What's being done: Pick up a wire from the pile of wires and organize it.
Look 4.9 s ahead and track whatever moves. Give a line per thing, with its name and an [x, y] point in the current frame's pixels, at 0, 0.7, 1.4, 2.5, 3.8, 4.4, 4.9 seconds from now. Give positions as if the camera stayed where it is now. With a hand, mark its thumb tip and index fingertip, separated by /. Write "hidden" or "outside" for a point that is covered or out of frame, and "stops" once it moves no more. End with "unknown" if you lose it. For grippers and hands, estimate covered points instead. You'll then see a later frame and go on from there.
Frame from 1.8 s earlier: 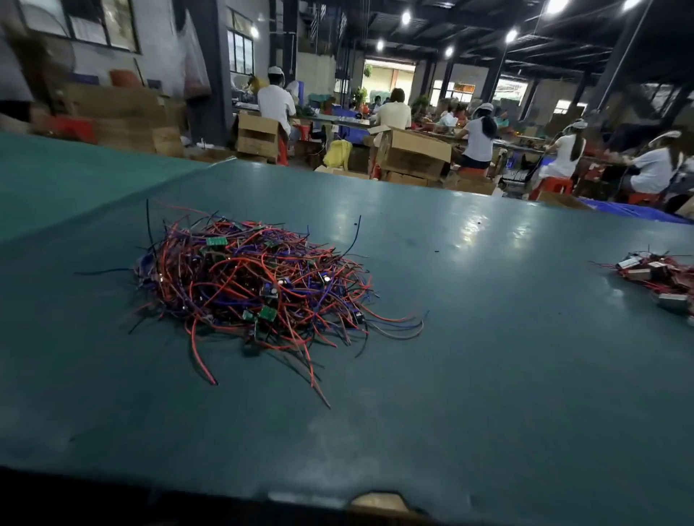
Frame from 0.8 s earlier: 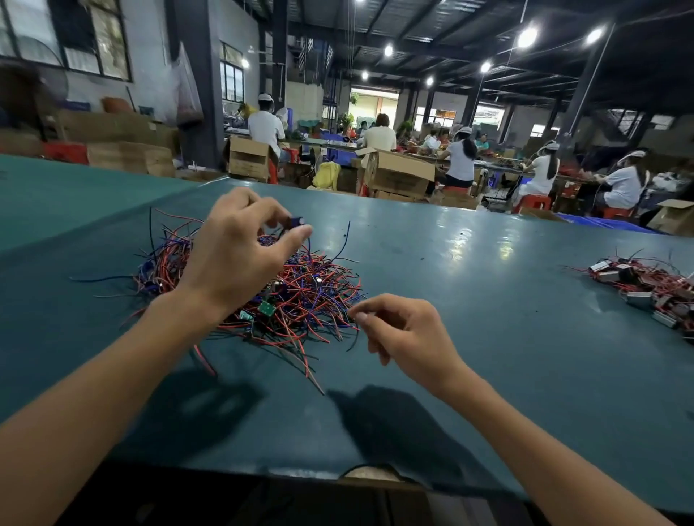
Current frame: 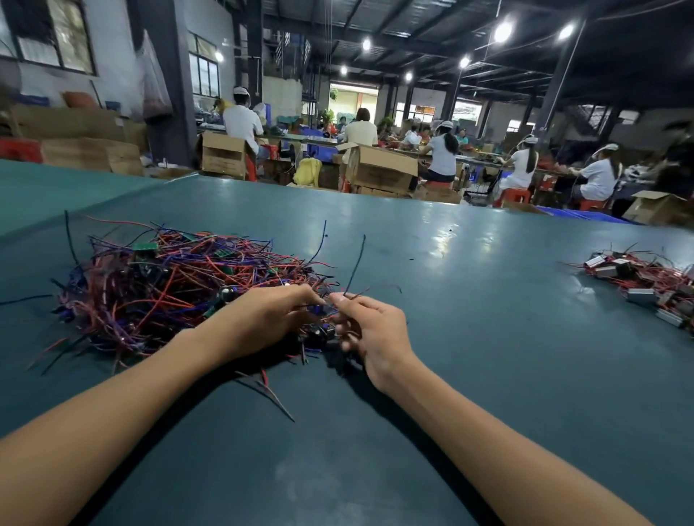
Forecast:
small circuit module with red, black and blue wires: [327, 307] [322, 282] [371, 286] [361, 278] [436, 389] stops
small circuit module with red, black and blue wires: hidden hidden hidden hidden hidden [298, 326] [307, 312]
left hand: [313, 317]/[319, 301] [317, 292]/[314, 282] [320, 300]/[322, 293] [256, 268]/[244, 288] [335, 354]/[302, 360] [293, 324]/[297, 320] [324, 319]/[307, 309]
right hand: [330, 301]/[330, 306] [408, 261]/[398, 266] [376, 287]/[363, 286] [427, 270]/[422, 277] [535, 365]/[557, 362] [460, 318]/[468, 321] [457, 318]/[463, 325]

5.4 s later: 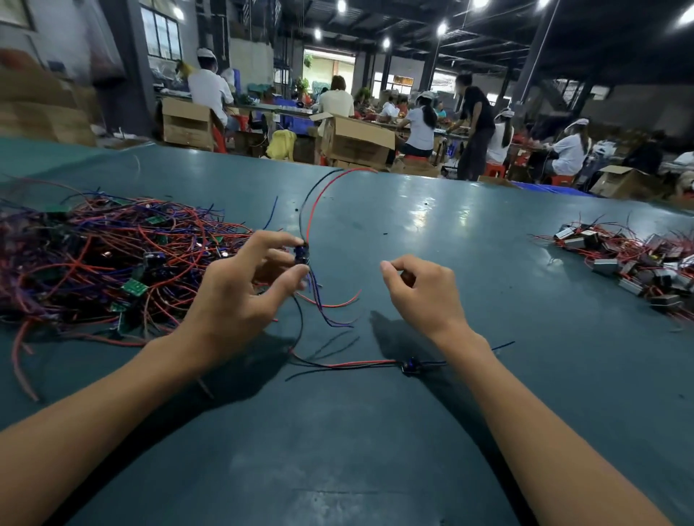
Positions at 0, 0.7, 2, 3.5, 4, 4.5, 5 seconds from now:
small circuit module with red, black and blue wires: [301, 253] [316, 263] [282, 234] [341, 248] [395, 260] [406, 302] [415, 335]
left hand: [302, 272]/[299, 245] [315, 262]/[323, 263] [279, 251]/[288, 239] [235, 259]/[234, 265] [299, 281]/[297, 292] [315, 304]/[314, 309] [326, 343]/[327, 341]
right hand: [388, 263]/[386, 276] [343, 248]/[327, 249] [358, 244]/[378, 246] [400, 240]/[390, 243] [466, 228]/[454, 240] [486, 267]/[480, 258] [489, 321]/[491, 320]

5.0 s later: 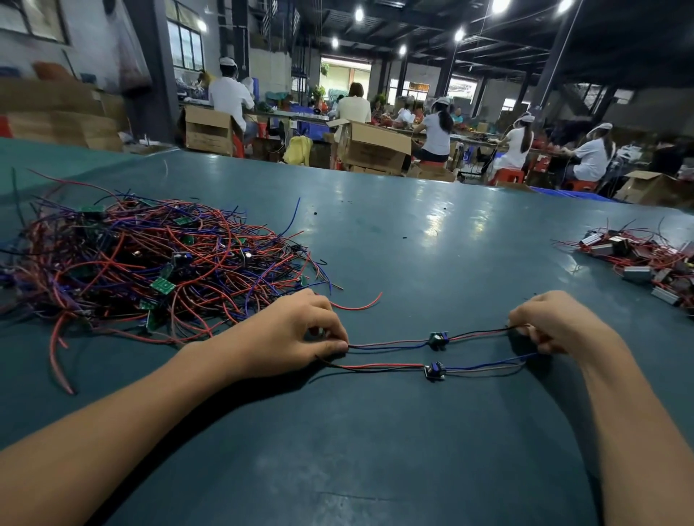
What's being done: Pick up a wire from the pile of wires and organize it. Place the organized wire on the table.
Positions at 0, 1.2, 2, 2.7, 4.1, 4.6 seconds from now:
small circuit module with short red and black wires: hidden [304, 288] [366, 240] [410, 259] hidden hidden
small circuit module with red, black and blue wires: hidden hidden hidden hidden [289, 303] [322, 262]
left hand: [348, 345]/[348, 344] [312, 288]/[307, 277] [343, 263]/[343, 227] [320, 253]/[332, 249] [288, 306]/[292, 298] [311, 268]/[318, 246]
right hand: [514, 328]/[516, 327] [470, 264]/[468, 269] [368, 254]/[359, 246] [407, 272]/[409, 261] [406, 258]/[401, 239] [332, 270]/[331, 267]

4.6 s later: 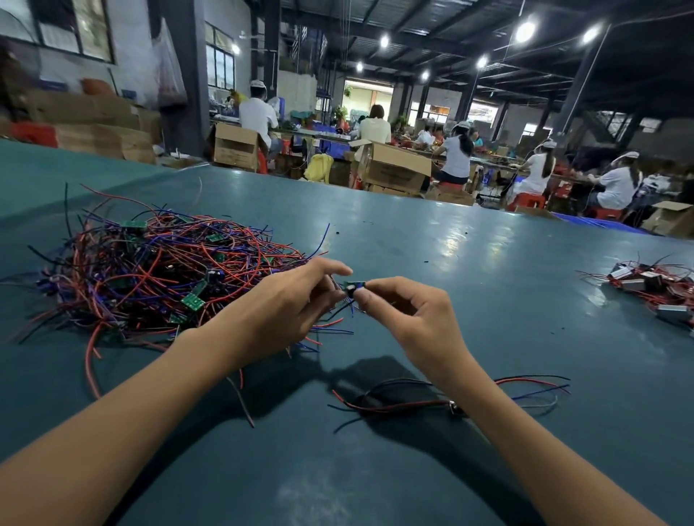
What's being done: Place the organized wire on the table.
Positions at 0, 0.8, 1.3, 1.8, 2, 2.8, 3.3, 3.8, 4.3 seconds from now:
small circuit module with red, black and blue wires: [354, 289] [388, 261] [399, 272] [453, 303] [461, 311] stops
small circuit module with red, black and blue wires: hidden hidden hidden hidden hidden hidden [345, 310] [321, 316] [306, 316]
left hand: [339, 292]/[347, 270] [332, 276]/[331, 283] [325, 272]/[326, 270] [389, 291]/[394, 290] [400, 306]/[403, 304] [308, 293]/[301, 287] [346, 314]/[343, 307] [326, 318]/[330, 313] [323, 325]/[320, 307]
right hand: [360, 295]/[358, 292] [393, 260]/[390, 278] [416, 276]/[417, 280] [486, 296]/[485, 303] [493, 296]/[499, 306] [394, 305]/[391, 309] [355, 312]/[348, 302] [379, 297]/[375, 302] [377, 306]/[369, 300]

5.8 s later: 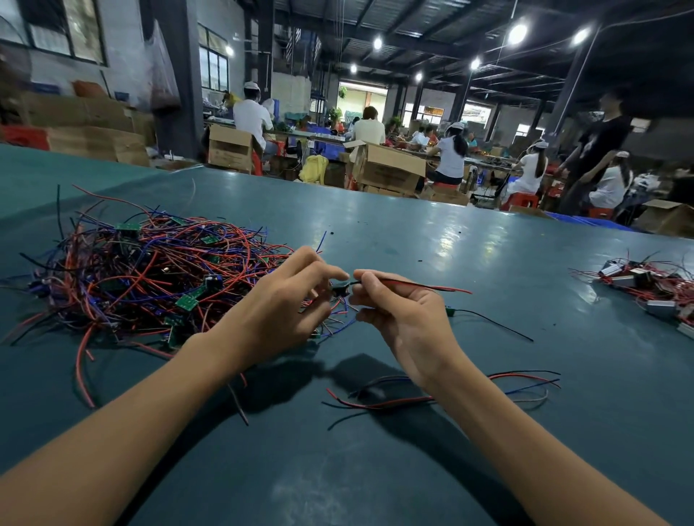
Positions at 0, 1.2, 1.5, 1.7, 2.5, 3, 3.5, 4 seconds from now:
small circuit module with red, black and blue wires: [339, 291] [310, 293] [319, 252] [301, 215] [307, 260] [294, 239] [301, 246] [357, 265]
left hand: [326, 296]/[341, 274] [320, 300]/[311, 304] [327, 258]/[327, 256] [306, 227]/[321, 226] [311, 252]/[318, 265] [294, 237]/[320, 238] [300, 249]/[327, 249] [352, 276]/[365, 262]
right hand: [366, 281]/[351, 279] [434, 252]/[401, 268] [421, 250]/[393, 264] [382, 263]/[362, 273] [334, 316]/[326, 341] [398, 259]/[389, 320] [399, 261]/[382, 311] [371, 265]/[358, 269]

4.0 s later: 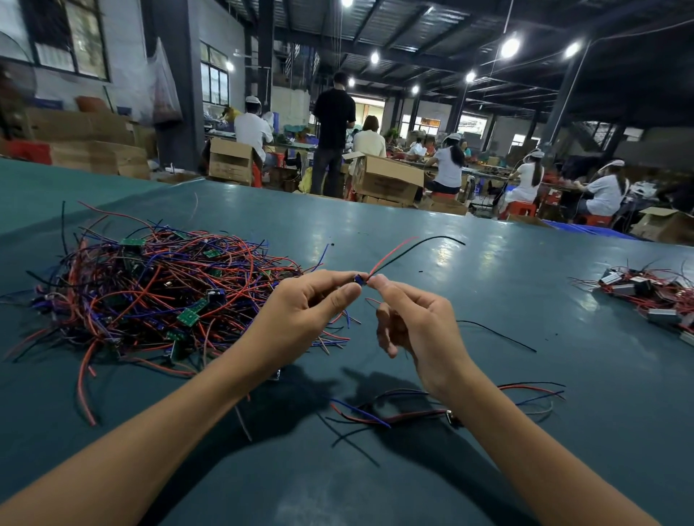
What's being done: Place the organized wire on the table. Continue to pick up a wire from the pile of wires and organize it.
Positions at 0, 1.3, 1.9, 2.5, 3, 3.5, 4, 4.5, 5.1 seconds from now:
small circuit module with red, black and blue wires: [360, 280] [437, 326] [440, 332] [443, 379] [443, 379] [443, 379] hidden hidden hidden
small circuit module with red, black and blue wires: [274, 374] [274, 374] [274, 374] [274, 374] [295, 366] [317, 356] [343, 320] [355, 299] [366, 297]
left hand: [355, 291]/[367, 276] [363, 286]/[368, 272] [327, 299]/[337, 290] [285, 342]/[298, 334] [294, 319]/[300, 320] [304, 339]/[320, 345] [333, 324]/[341, 309] [338, 297]/[348, 301] [364, 308]/[364, 276]
right hand: [374, 279]/[360, 283] [517, 325]/[512, 319] [440, 334]/[439, 330] [440, 310]/[439, 316] [386, 334]/[382, 334] [321, 357]/[325, 359] [349, 316]/[346, 319] [358, 320]/[356, 309] [378, 280]/[360, 295]

